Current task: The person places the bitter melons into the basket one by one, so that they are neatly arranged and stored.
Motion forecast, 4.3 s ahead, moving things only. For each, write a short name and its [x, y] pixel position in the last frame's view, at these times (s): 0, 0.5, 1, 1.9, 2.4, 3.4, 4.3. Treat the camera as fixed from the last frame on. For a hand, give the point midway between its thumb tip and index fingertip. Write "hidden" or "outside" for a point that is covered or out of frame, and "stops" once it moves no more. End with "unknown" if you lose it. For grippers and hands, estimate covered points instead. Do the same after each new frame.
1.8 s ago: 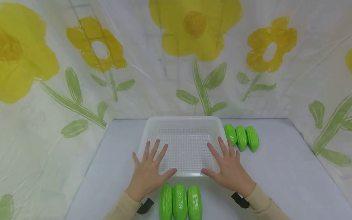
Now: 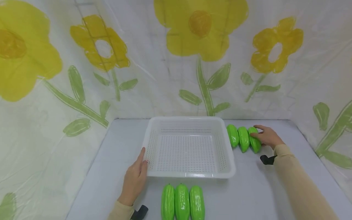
green bitter melon: [255, 139] [256, 138] [254, 138] [225, 136] [201, 137] [165, 143] [160, 144]
right hand: [250, 130] [253, 128] [249, 128] [219, 126] [195, 127] [159, 135] [156, 135]

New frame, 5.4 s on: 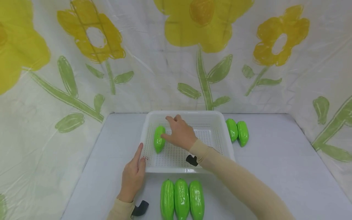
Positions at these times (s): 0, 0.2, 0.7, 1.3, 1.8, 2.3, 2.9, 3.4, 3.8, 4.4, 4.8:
green bitter melon: [243, 133] [243, 133] [243, 133] [243, 133] [243, 133] [243, 133] [243, 133] [243, 132] [245, 128] [245, 124] [249, 123]
right hand: [162, 127] [170, 126] [194, 123] [227, 120] [238, 124] [239, 125] [238, 124] [238, 124] [240, 119] [239, 113] [241, 111]

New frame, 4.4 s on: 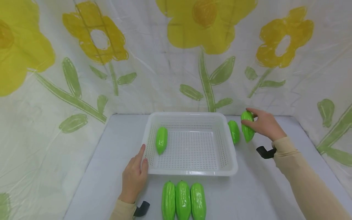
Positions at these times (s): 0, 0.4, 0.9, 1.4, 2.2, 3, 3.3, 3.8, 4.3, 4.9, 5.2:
green bitter melon: [247, 126] [249, 125] [229, 124] [205, 127] [185, 130] [176, 134] [174, 140] [172, 141] stops
right hand: [242, 115] [243, 113] [223, 113] [198, 117] [178, 120] [171, 125] [168, 130] [166, 132] [166, 132] [167, 126] [166, 124]

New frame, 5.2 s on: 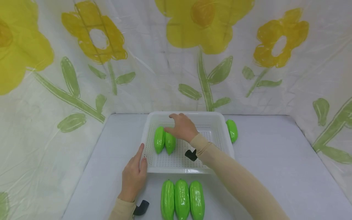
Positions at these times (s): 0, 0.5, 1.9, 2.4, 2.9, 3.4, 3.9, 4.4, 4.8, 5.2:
right hand: [165, 123] [173, 124] [224, 119] [231, 119] [230, 120] [225, 121] [224, 122] [226, 122] [228, 118] [229, 116]

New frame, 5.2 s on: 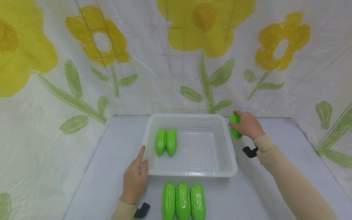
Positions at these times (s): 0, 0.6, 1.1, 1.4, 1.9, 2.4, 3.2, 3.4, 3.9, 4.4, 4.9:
green bitter melon: [235, 126] [236, 126] [223, 129] [210, 131] [193, 135] [186, 136] [183, 141] stops
right hand: [230, 118] [229, 117] [216, 120] [203, 123] [186, 127] [180, 128] [176, 135] [176, 135] [176, 134] [178, 128] [182, 129]

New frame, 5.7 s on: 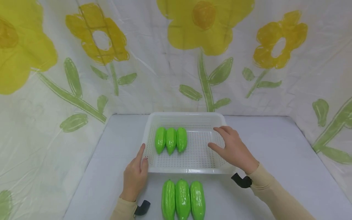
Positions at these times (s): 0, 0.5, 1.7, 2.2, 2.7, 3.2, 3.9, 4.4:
left hand: [142, 152] [142, 152] [142, 151] [141, 170] [161, 191] [170, 188] [171, 189] [172, 192]
right hand: [210, 137] [220, 153] [223, 158] stops

